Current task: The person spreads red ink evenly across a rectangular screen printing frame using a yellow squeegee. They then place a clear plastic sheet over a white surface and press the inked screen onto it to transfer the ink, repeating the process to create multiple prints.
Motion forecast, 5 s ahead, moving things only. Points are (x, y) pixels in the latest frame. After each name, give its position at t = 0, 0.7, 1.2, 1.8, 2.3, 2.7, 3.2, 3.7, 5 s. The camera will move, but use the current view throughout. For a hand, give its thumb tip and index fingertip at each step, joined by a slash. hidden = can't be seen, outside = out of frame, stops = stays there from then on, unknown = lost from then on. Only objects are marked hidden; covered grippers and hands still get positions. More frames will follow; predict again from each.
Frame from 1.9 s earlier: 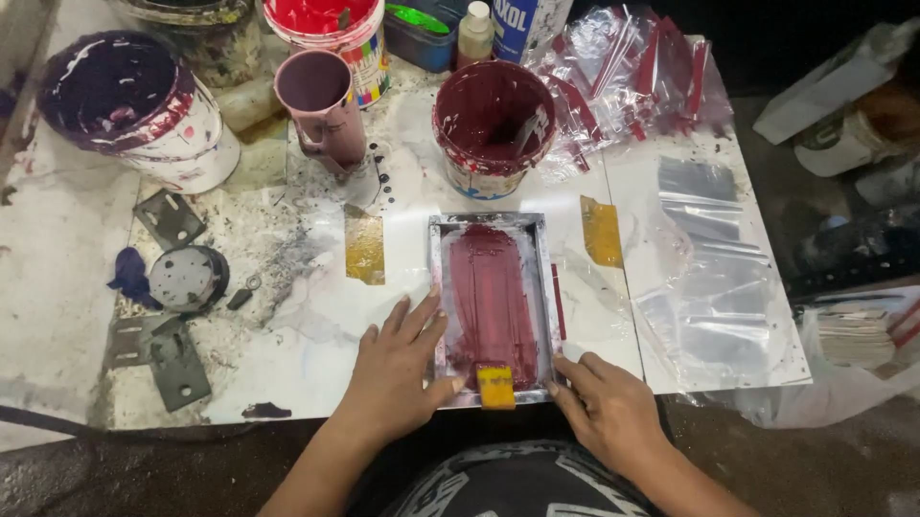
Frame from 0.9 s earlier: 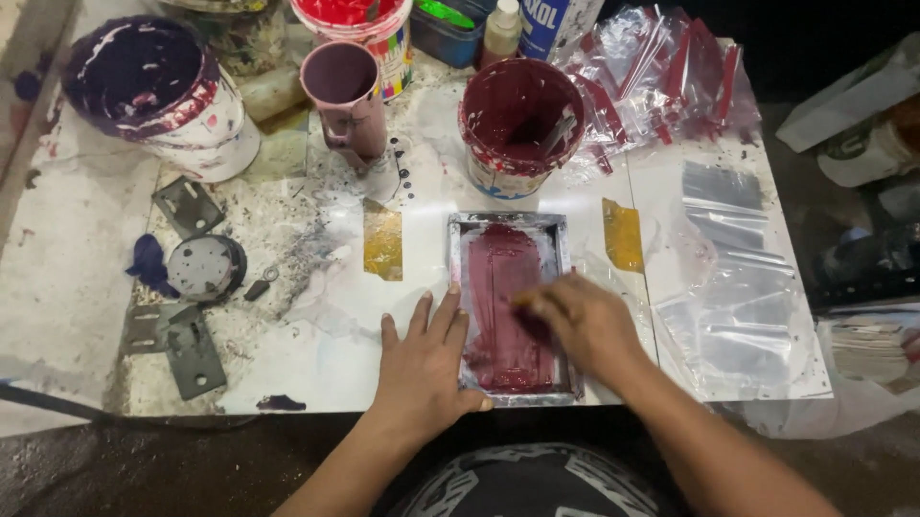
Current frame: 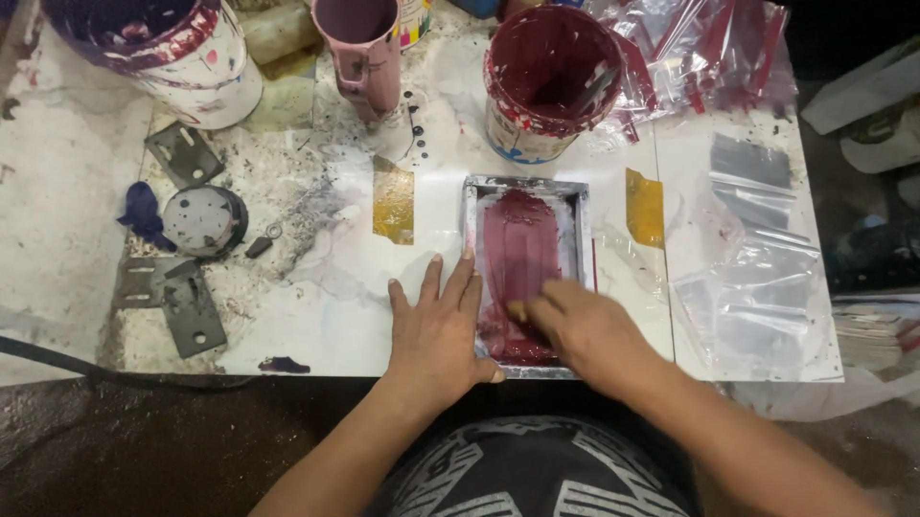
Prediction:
yellow squeegee: (519, 310) (527, 216) (533, 228) (524, 335) (538, 218) (537, 214) (525, 208) (520, 247) (526, 225)
right hand: (535, 317)/(540, 319) (540, 220)/(541, 211) (534, 234)/(533, 231) (544, 347)/(539, 338) (549, 223)/(554, 216) (551, 220)/(551, 213) (534, 208)/(537, 205) (527, 251)/(528, 252) (536, 223)/(539, 219)

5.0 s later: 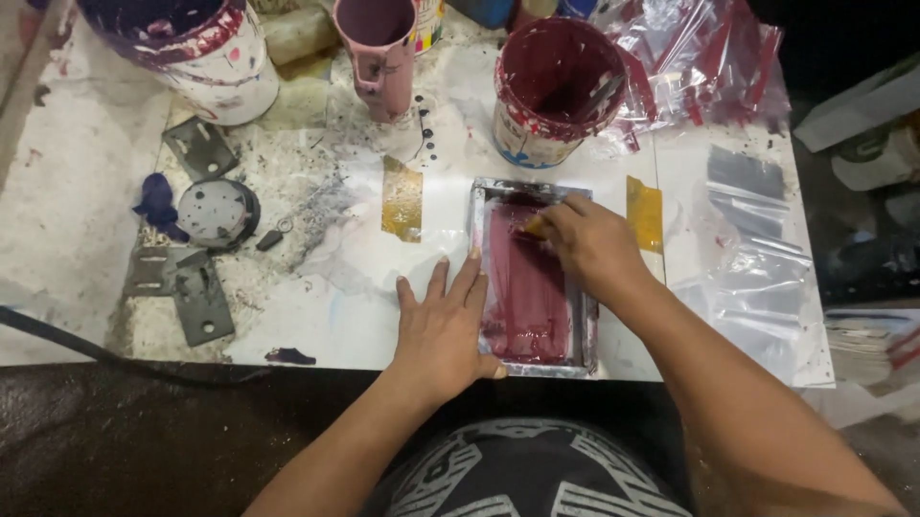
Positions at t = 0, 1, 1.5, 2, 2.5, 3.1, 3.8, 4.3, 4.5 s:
yellow squeegee: (532, 227) (526, 251) (537, 251) (529, 332) (524, 250) (536, 337) (538, 242) (530, 344) (532, 348)
right hand: (541, 224)/(545, 221) (530, 254)/(535, 251) (547, 250)/(553, 248) (545, 338)/(538, 332) (529, 252)/(532, 251) (557, 346)/(550, 331) (546, 245)/(549, 241) (545, 353)/(539, 347) (551, 354)/(541, 352)

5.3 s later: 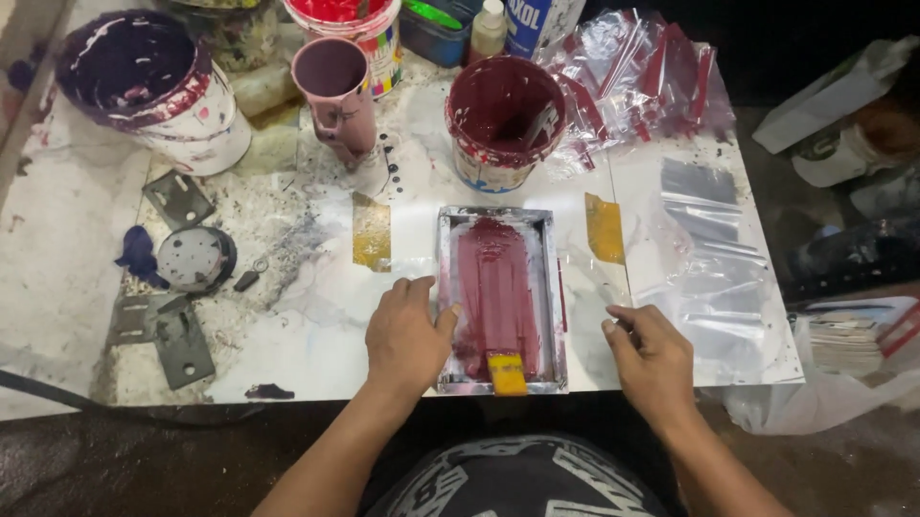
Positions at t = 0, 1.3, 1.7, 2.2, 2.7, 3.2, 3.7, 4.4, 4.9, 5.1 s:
yellow squeegee: (507, 373) (497, 263) (486, 249) (496, 364) (504, 370) (420, 370) stops
rectangular screen printing frame: (499, 299) (499, 299) (499, 299) (499, 299) (499, 299) (499, 299) (501, 300) (498, 298) (461, 301) (413, 295)
left hand: (454, 310)/(431, 283) (476, 380)/(448, 299) (470, 389)/(445, 299) (471, 363)/(448, 296) (467, 352)/(451, 293) (448, 301)/(427, 289) (450, 301)/(433, 305) (441, 303)/(432, 308) (399, 305)/(385, 311) (356, 314)/(339, 319)
right hand: (610, 320)/(609, 311) (505, 266)/(510, 261) (493, 244)/(497, 245) (512, 379)/(505, 368) (508, 391)/(509, 375) (615, 317)/(610, 301) (616, 324)/(613, 312) (610, 322)/(611, 312) (613, 322)/(612, 311) (617, 320)/(617, 309)

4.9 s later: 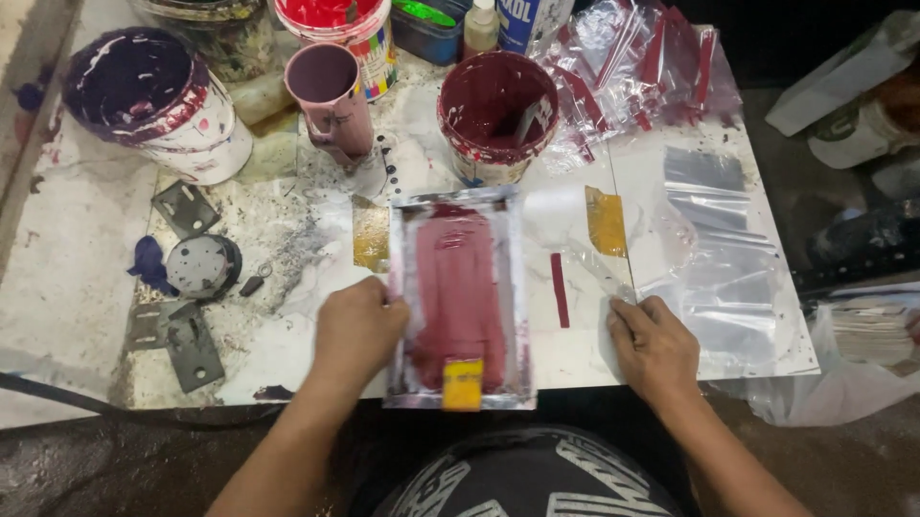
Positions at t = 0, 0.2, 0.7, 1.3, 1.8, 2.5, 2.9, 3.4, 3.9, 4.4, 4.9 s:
rectangular screen printing frame: (459, 299) (410, 295) (402, 296) (420, 293) (420, 292) (421, 295) stops
left hand: (397, 305)/(384, 311) (355, 315)/(340, 320) (344, 308)/(332, 312) (361, 303)/(355, 310) (365, 300)/(359, 313) (367, 303)/(360, 314) stops
right hand: (616, 316)/(614, 305) (619, 313)/(619, 302) (591, 323)/(600, 297) (593, 328)/(595, 308) (507, 394)/(494, 366) stops

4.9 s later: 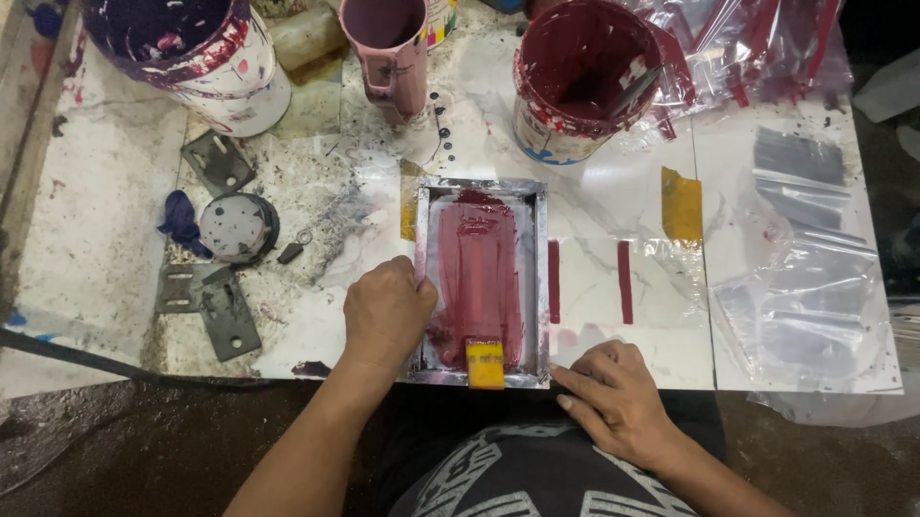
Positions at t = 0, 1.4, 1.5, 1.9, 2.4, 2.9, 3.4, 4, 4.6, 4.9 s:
yellow squeegee: (484, 363) (484, 363) (484, 363) (484, 363) (475, 350) (496, 236) (474, 216) (474, 235) (499, 327) (478, 228)
left hand: (417, 283)/(410, 297) (418, 283)/(408, 296) (420, 281)/(408, 297) (444, 337)/(424, 267) (457, 365)/(424, 294) (460, 380)/(425, 296) stops
right hand: (562, 393)/(552, 368) (561, 392)/(550, 367) (560, 392)/(551, 368) (534, 391)/(530, 362) (476, 358)/(484, 348) (504, 247)/(507, 238) (483, 217)/(484, 211) (485, 237)/(485, 228) (485, 334)/(492, 334) (485, 225)/(490, 219)

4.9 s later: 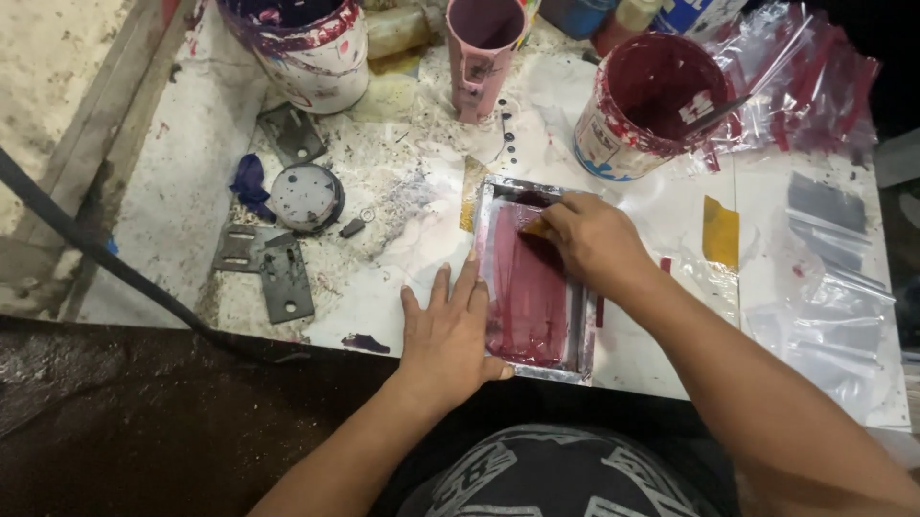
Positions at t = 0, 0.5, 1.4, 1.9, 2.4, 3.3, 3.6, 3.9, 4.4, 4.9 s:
yellow squeegee: (536, 228) (540, 290) (530, 219) (543, 263) (533, 229) (544, 251) (531, 225) (538, 217) (525, 349) (536, 218)
right hand: (544, 227)/(549, 221) (541, 291)/(547, 288) (535, 216)/(542, 214) (549, 270)/(547, 273) (535, 231)/(543, 225) (544, 253)/(548, 251) (531, 225)/(537, 222) (544, 213)/(548, 211) (533, 357)/(534, 352) (537, 218)/(544, 218)

